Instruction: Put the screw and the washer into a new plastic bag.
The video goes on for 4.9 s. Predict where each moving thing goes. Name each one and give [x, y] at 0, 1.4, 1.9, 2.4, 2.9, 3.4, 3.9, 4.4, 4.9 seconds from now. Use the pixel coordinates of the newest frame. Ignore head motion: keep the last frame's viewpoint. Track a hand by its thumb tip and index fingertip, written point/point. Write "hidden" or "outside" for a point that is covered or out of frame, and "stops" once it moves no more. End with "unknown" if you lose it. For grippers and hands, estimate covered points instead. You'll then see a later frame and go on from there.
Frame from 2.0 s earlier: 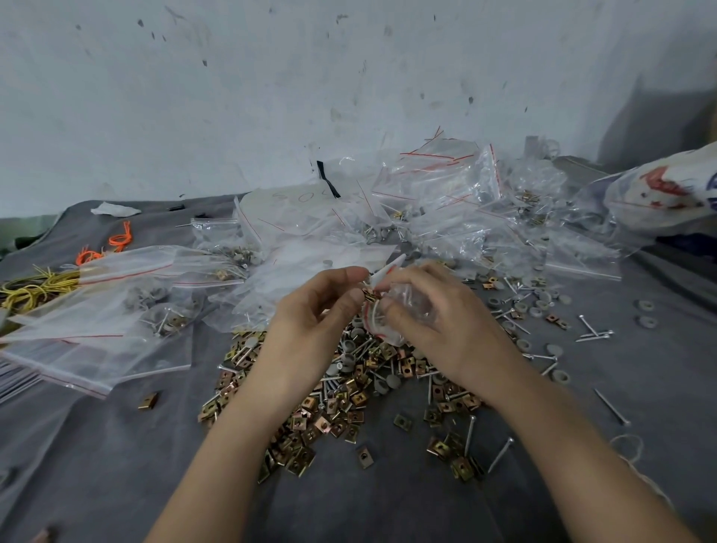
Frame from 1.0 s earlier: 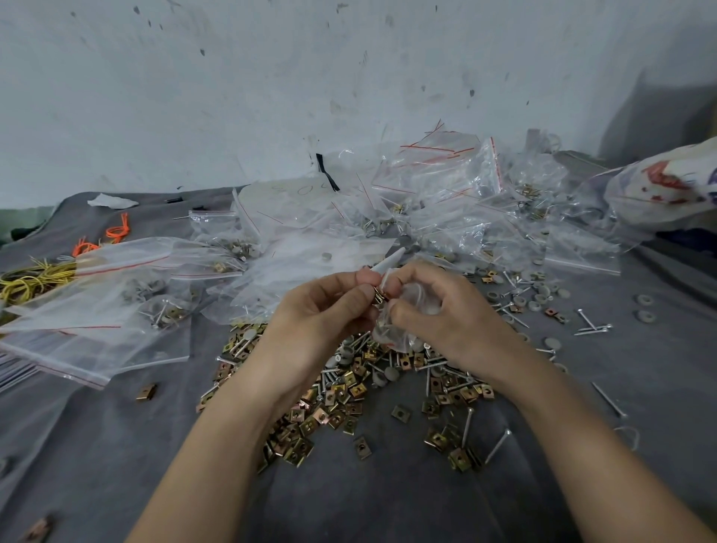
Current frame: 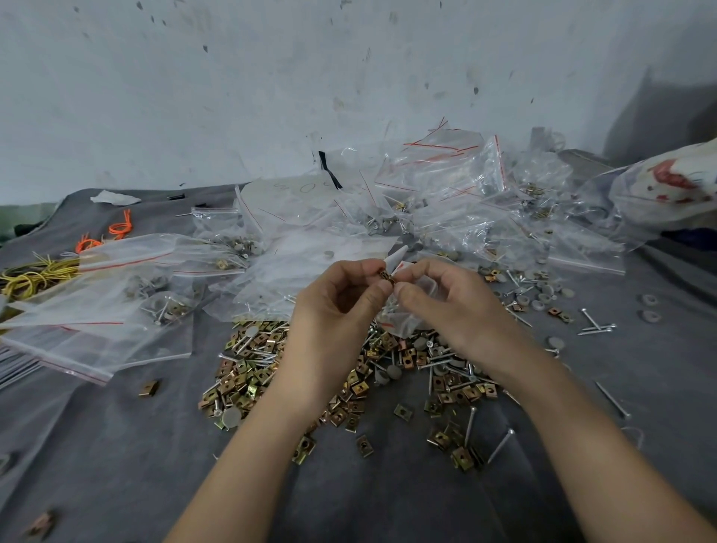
clear zip bag with red strip: [403, 313] [408, 332] [405, 328] [403, 330] [397, 331] [422, 262] [433, 249] [435, 246] [423, 252]
brass clip nut: [385, 275] [388, 301] [385, 288] [385, 290] hidden hidden hidden hidden hidden
left hand: [386, 287]/[384, 271] [394, 313]/[397, 295] [387, 302]/[391, 283] [386, 298]/[388, 280] [368, 297]/[368, 278] [199, 314]/[208, 307] [232, 322]/[247, 292] [248, 327]/[244, 324] [233, 320]/[238, 331]
right hand: [392, 287]/[390, 286] [394, 292]/[379, 305] [393, 282]/[380, 294] [396, 286]/[379, 294] [388, 290]/[374, 295] [397, 297]/[435, 207] [413, 277]/[473, 192] [416, 274]/[478, 188] [406, 283]/[462, 193]

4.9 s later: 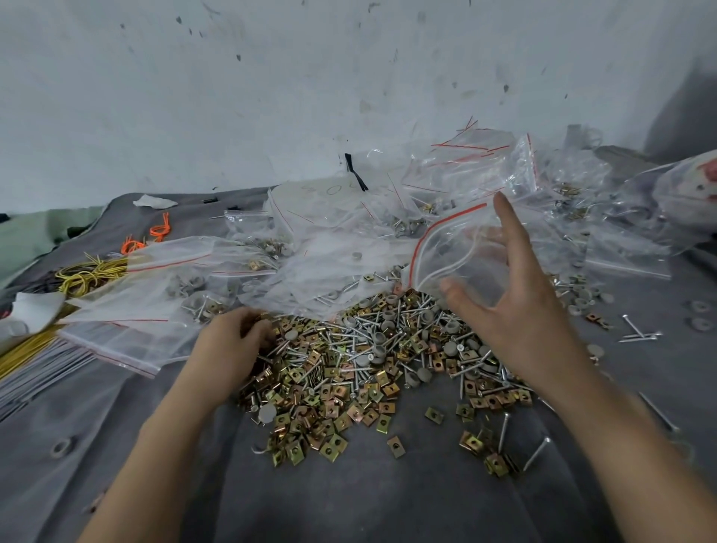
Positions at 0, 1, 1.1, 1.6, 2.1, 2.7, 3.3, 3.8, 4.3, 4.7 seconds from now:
clear zip bag with red strip: [457, 255] [444, 266] [440, 266] [444, 275] [440, 293] [439, 295] [449, 288] [446, 287] [452, 276] [482, 275]
brass clip nut: hidden [372, 249] [396, 248] [424, 251] [428, 259] [432, 268] [437, 253] [432, 252] [417, 229] [448, 238]
brass clip nut: hidden hidden hidden hidden hidden hidden hidden [439, 252] [443, 267] [467, 249]
left hand: [267, 319]/[271, 330] [373, 256]/[372, 252] [394, 254]/[402, 245] [417, 254]/[432, 239] [430, 270]/[439, 255] [422, 269]/[437, 256] [433, 259]/[436, 249] [426, 258]/[433, 253] [412, 235]/[422, 221] [440, 240]/[458, 229]
right hand: [439, 286]/[498, 196] [423, 296]/[471, 202] [424, 300]/[470, 205] [438, 296]/[432, 236] [448, 264]/[431, 256] [447, 268]/[431, 264] [446, 255]/[440, 255] [446, 252]/[435, 254] [459, 251]/[454, 254] [504, 231]/[479, 221]

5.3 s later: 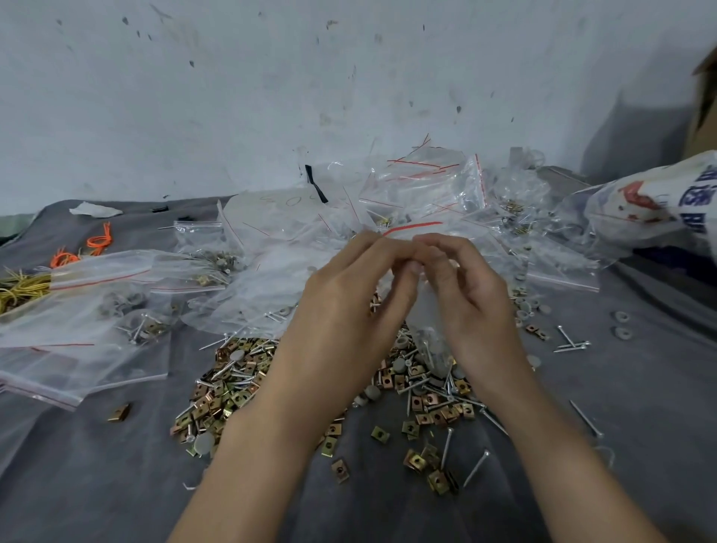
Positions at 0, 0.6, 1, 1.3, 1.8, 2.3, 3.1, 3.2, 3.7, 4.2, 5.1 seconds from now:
clear zip bag with red strip: [426, 302] [415, 279] [419, 273] [404, 272] [401, 271] [387, 274] [379, 274] [379, 274] [373, 276] [370, 280] [355, 298]
brass clip nut: [384, 233] [384, 206] [359, 204] [371, 208] hidden hidden hidden hidden hidden hidden hidden
left hand: [413, 261]/[428, 252] [373, 206]/[391, 194] [347, 205]/[356, 190] [361, 203]/[369, 181] [325, 188]/[328, 162] [194, 370]/[202, 367] [192, 389]/[205, 379] [192, 394]/[206, 385] [183, 390]/[194, 386] [205, 376]/[200, 379] [317, 244]/[327, 223]
right hand: [428, 248]/[409, 243] [400, 281]/[418, 229] [396, 286]/[463, 200] [390, 294]/[454, 203] [384, 302]/[443, 209] [371, 299]/[431, 205] [367, 304]/[424, 207] [367, 305]/[423, 207] [363, 308]/[418, 209] [359, 310]/[412, 211] [341, 337]/[385, 233]

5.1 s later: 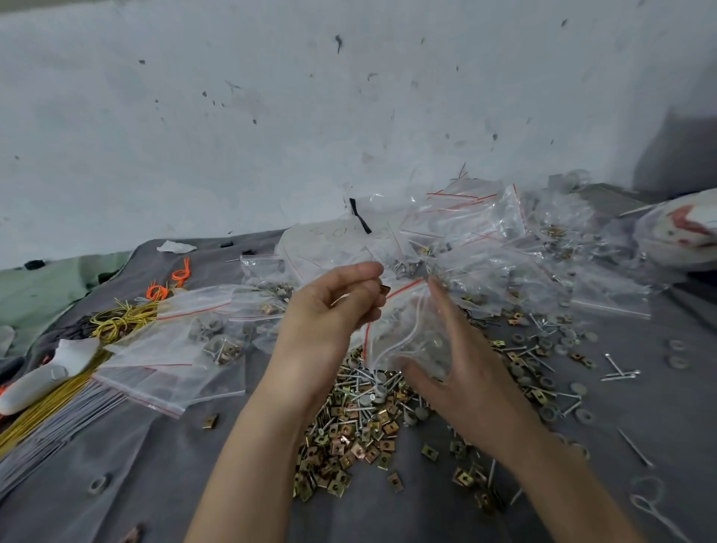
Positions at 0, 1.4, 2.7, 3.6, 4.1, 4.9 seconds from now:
clear zip bag with red strip: [406, 331] [410, 327] [407, 349] [415, 366] [420, 369] [422, 384]
brass clip nut: hidden hidden [381, 325] [396, 344] [404, 341] [415, 345]
left hand: [373, 286]/[381, 269] [282, 394]/[282, 405] [375, 328]/[385, 322] [402, 356]/[400, 338] [409, 352]/[407, 338] [406, 349]/[412, 348]
right hand: [395, 364]/[430, 277] [405, 358]/[444, 274] [401, 347]/[403, 334] [408, 342]/[397, 341] [414, 336]/[401, 342] [420, 334]/[395, 345]

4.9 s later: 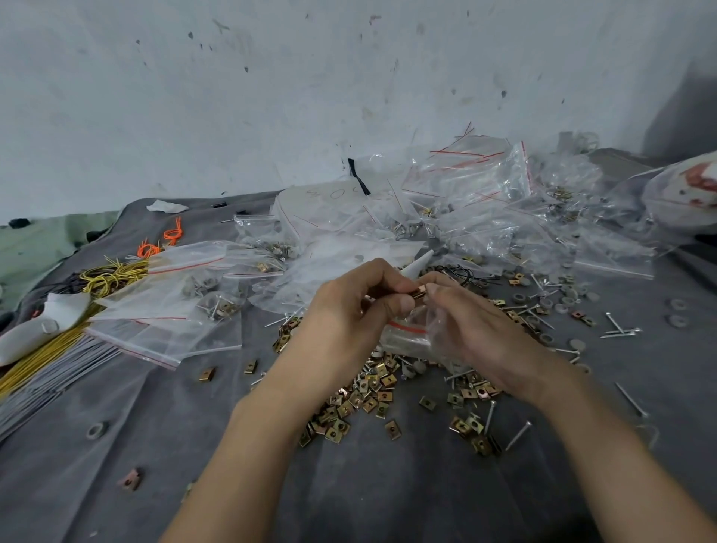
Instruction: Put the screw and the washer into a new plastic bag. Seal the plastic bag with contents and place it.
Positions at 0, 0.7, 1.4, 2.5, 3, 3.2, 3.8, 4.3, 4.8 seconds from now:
clear zip bag with red strip: [423, 334] [426, 336] [413, 341] [416, 305] [417, 292] [424, 292] [418, 284] [440, 281] [438, 304]
brass clip nut: [418, 294] [413, 290] [403, 295] [399, 268] hidden hidden hidden hidden hidden
left hand: [408, 299]/[415, 296] [409, 301]/[413, 285] [404, 308]/[397, 299] [397, 278]/[407, 247] [393, 255]/[400, 230] [391, 251]/[391, 238] [377, 218]/[385, 232] [371, 230]/[376, 235] [376, 239]/[383, 250]
right hand: [423, 283]/[397, 295] [423, 280]/[399, 284] [411, 295]/[401, 314] [392, 339]/[413, 234] [398, 317]/[441, 214] [405, 308]/[450, 208] [462, 241]/[479, 193] [485, 222]/[481, 218] [474, 228]/[473, 206]

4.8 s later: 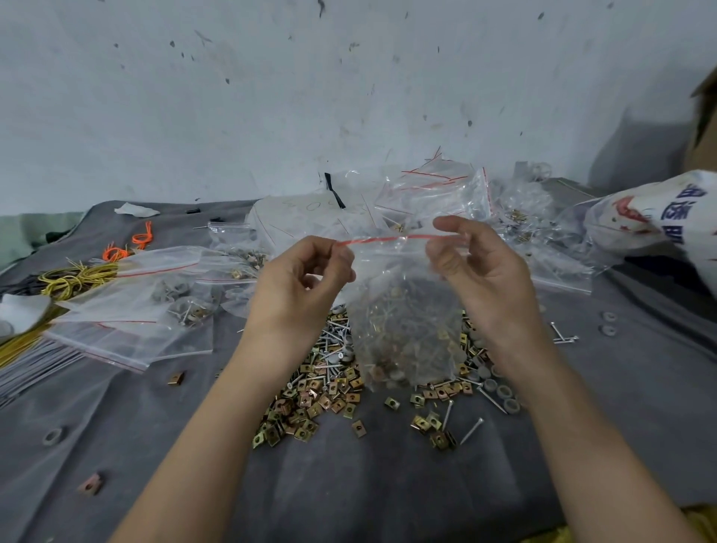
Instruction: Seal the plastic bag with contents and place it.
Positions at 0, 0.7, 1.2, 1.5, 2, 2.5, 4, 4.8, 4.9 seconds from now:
clear zip bag with red strip: [401, 308] [394, 333] stops
left hand: [347, 249]/[354, 259] [378, 275]/[381, 280] [372, 270]/[380, 276] [363, 267]/[377, 273] [378, 272]/[383, 274] [376, 273]/[385, 277] [372, 275]/[378, 276] stops
right hand: [432, 242]/[433, 223] [386, 279]/[384, 254] [381, 278]/[390, 267] [383, 275]/[386, 269] [382, 276]/[383, 266] [385, 275]/[380, 265] [388, 280]/[388, 278] [392, 277]/[394, 273] [393, 277]/[395, 271]

